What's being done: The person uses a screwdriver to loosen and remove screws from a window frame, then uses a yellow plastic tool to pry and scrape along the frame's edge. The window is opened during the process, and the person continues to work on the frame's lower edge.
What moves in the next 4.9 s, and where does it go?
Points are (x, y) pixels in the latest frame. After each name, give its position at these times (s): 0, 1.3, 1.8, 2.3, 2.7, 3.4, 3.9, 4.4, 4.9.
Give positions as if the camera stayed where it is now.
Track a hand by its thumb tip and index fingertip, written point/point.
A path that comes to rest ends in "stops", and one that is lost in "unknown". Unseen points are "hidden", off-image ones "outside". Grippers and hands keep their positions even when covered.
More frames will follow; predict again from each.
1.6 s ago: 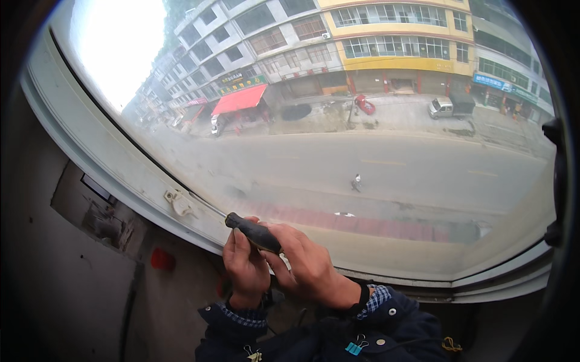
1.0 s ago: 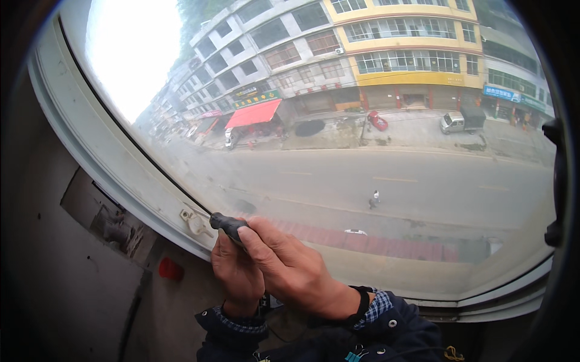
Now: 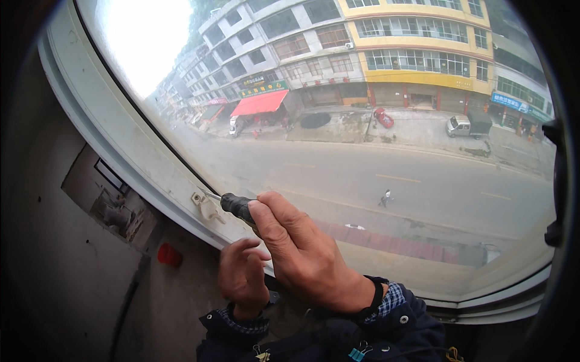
black and yellow screwdriver: (233, 204) (240, 219) (240, 219) (241, 220) (251, 228) (257, 234) stops
left hand: (258, 254)/(249, 242) (237, 241)/(216, 229) (238, 243)/(223, 233) (255, 247)/(249, 240) (266, 258)/(260, 249) (256, 256)/(251, 250) (257, 255)/(250, 250) (260, 255)/(251, 250) (256, 259)/(249, 246)
right hand: (270, 239)/(258, 201) (264, 245)/(267, 218) (261, 246)/(264, 219) (262, 250)/(265, 222) (276, 256)/(273, 229) (278, 255)/(275, 231) (291, 246)/(277, 233) (286, 245)/(274, 234) (270, 263)/(268, 230)

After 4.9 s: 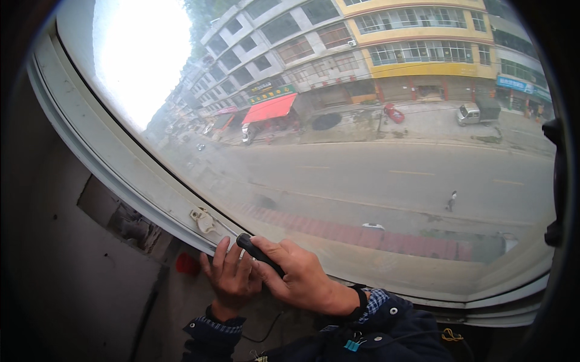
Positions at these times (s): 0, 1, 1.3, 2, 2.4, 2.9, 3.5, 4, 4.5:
left hand: (252, 263)/(245, 252) (259, 262)/(250, 248) (256, 259)/(251, 248) (253, 266)/(251, 258) (253, 263)/(250, 255) (259, 271)/(256, 262) (268, 279)/(259, 264) (274, 281)/(266, 265) (271, 284)/(263, 268)
right hand: (258, 267)/(255, 237) (263, 262)/(261, 238) (269, 263)/(261, 243) (266, 253)/(257, 238) (266, 254)/(258, 240) (262, 256)/(264, 238) (261, 259)/(269, 250) (262, 255)/(265, 251) (259, 258)/(267, 240)

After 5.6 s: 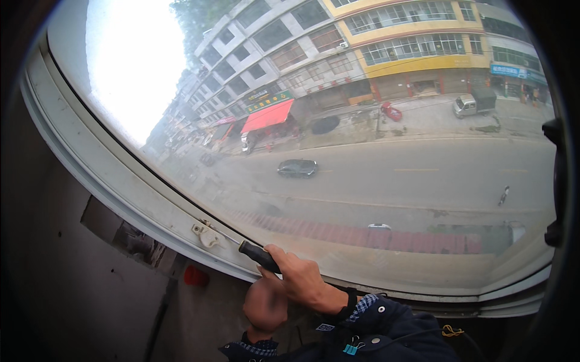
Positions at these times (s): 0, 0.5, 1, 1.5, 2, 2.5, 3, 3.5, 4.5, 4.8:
black and yellow screwdriver: (250, 250) (249, 248) (249, 248) (249, 249) (252, 252) (254, 253) (256, 255) (255, 255) (268, 252) (277, 260)
left hand: (281, 291)/(274, 280) (282, 291)/(275, 279) (285, 291)/(275, 278) (285, 291)/(277, 280) (291, 292)/(281, 280) (288, 299)/(283, 288) (289, 304)/(285, 293) (291, 302)/(286, 292) (290, 301)/(289, 294) (285, 296)/(286, 290)
right hand: (263, 270)/(270, 250) (259, 268)/(272, 250) (259, 270)/(273, 252) (261, 271)/(272, 252) (262, 272)/(272, 255) (264, 273)/(274, 255) (266, 274)/(276, 259) (265, 273)/(276, 259) (284, 257)/(283, 269) (294, 265)/(293, 274)

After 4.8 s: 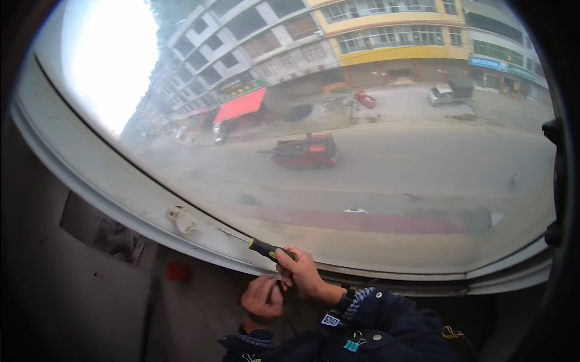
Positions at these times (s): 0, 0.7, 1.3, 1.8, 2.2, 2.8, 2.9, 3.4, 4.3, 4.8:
black and yellow screwdriver: (259, 246) (262, 238) (272, 244) (267, 228) (271, 230) (282, 246) (284, 248) (282, 245) (266, 243) (267, 237)
sliding glass window sash: (332, 133) (332, 133) (332, 133) (310, 143) (324, 146) (305, 146) (295, 145) stops
left hand: (272, 285)/(272, 278) (271, 244)/(277, 235) (276, 255)/(277, 250) (270, 234)/(270, 231) (276, 232)/(277, 231) (285, 252)/(282, 248) (287, 253)/(283, 246) (285, 248)/(280, 243) (271, 244)/(265, 240) (274, 240)/(268, 238)
right hand: (279, 251)/(277, 261) (321, 244)/(328, 240) (397, 247)/(442, 259) (397, 227)/(436, 246) (405, 232)/(443, 250) (460, 242)/(481, 254) (469, 245)/(487, 257) (463, 242)/(487, 251) (469, 243)/(488, 253) (458, 241)/(482, 249)

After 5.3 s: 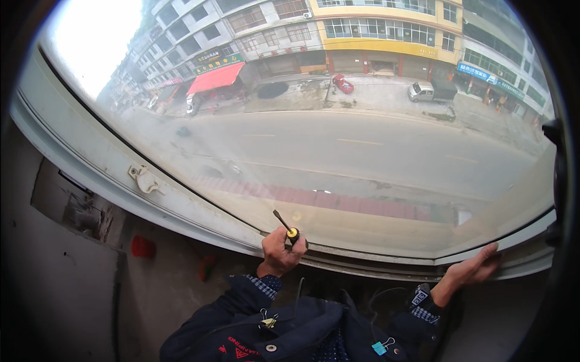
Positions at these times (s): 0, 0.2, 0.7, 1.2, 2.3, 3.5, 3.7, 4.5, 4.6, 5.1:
black and yellow screwdriver: (292, 233) (291, 233) (253, 229) (221, 211) (200, 204) (195, 202) (193, 199) (195, 201) (197, 198) (229, 223)
sliding glass window sash: (309, 123) (314, 120) (314, 112) (317, 104) (316, 101) (320, 101) (321, 102) (311, 106) (309, 107) (314, 113)
left hand: (303, 237)/(295, 234) (302, 236)/(295, 234) (258, 229)/(262, 225) (208, 211)/(227, 205) (195, 201)/(203, 191) (183, 207)/(195, 184) (179, 205)/(194, 182) (208, 194)/(194, 184) (219, 195)/(202, 185) (245, 217)/(229, 210)
right hand: (495, 244)/(496, 241) (493, 245)/(498, 245) (487, 249)/(497, 249) (484, 249)/(499, 256) (482, 251)/(499, 254) (483, 251)/(499, 254) (484, 251)/(501, 254) (481, 250)/(496, 253) (481, 248)/(495, 251) (490, 233)/(505, 241)

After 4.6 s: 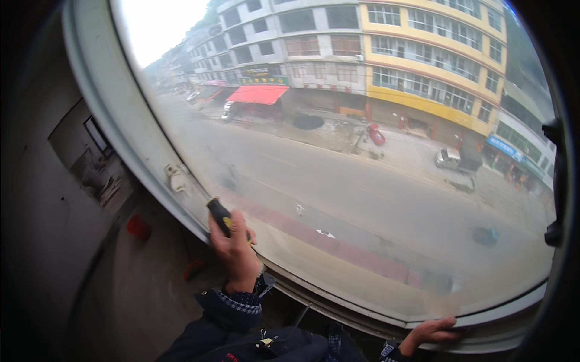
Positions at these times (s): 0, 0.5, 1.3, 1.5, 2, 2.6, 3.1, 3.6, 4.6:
black and yellow screwdriver: (217, 209) (237, 238) (234, 235) (237, 235) (237, 226) (233, 223) (230, 220) (235, 225) (225, 216)
sliding glass window sash: (334, 159) (338, 164) (352, 166) (353, 165) (354, 162) (355, 161) (357, 162) stops
left hand: (237, 214)/(224, 199) (252, 238)/(241, 228) (234, 232)/(242, 231) (235, 233)/(244, 231) (237, 222)/(243, 220) (236, 222)/(233, 214) (243, 220)/(230, 211) (243, 222)/(235, 216) (235, 212)/(226, 211)
right hand: (453, 320)/(467, 326) (467, 308)/(480, 318) (467, 320)/(481, 327) (466, 321)/(480, 328) stops

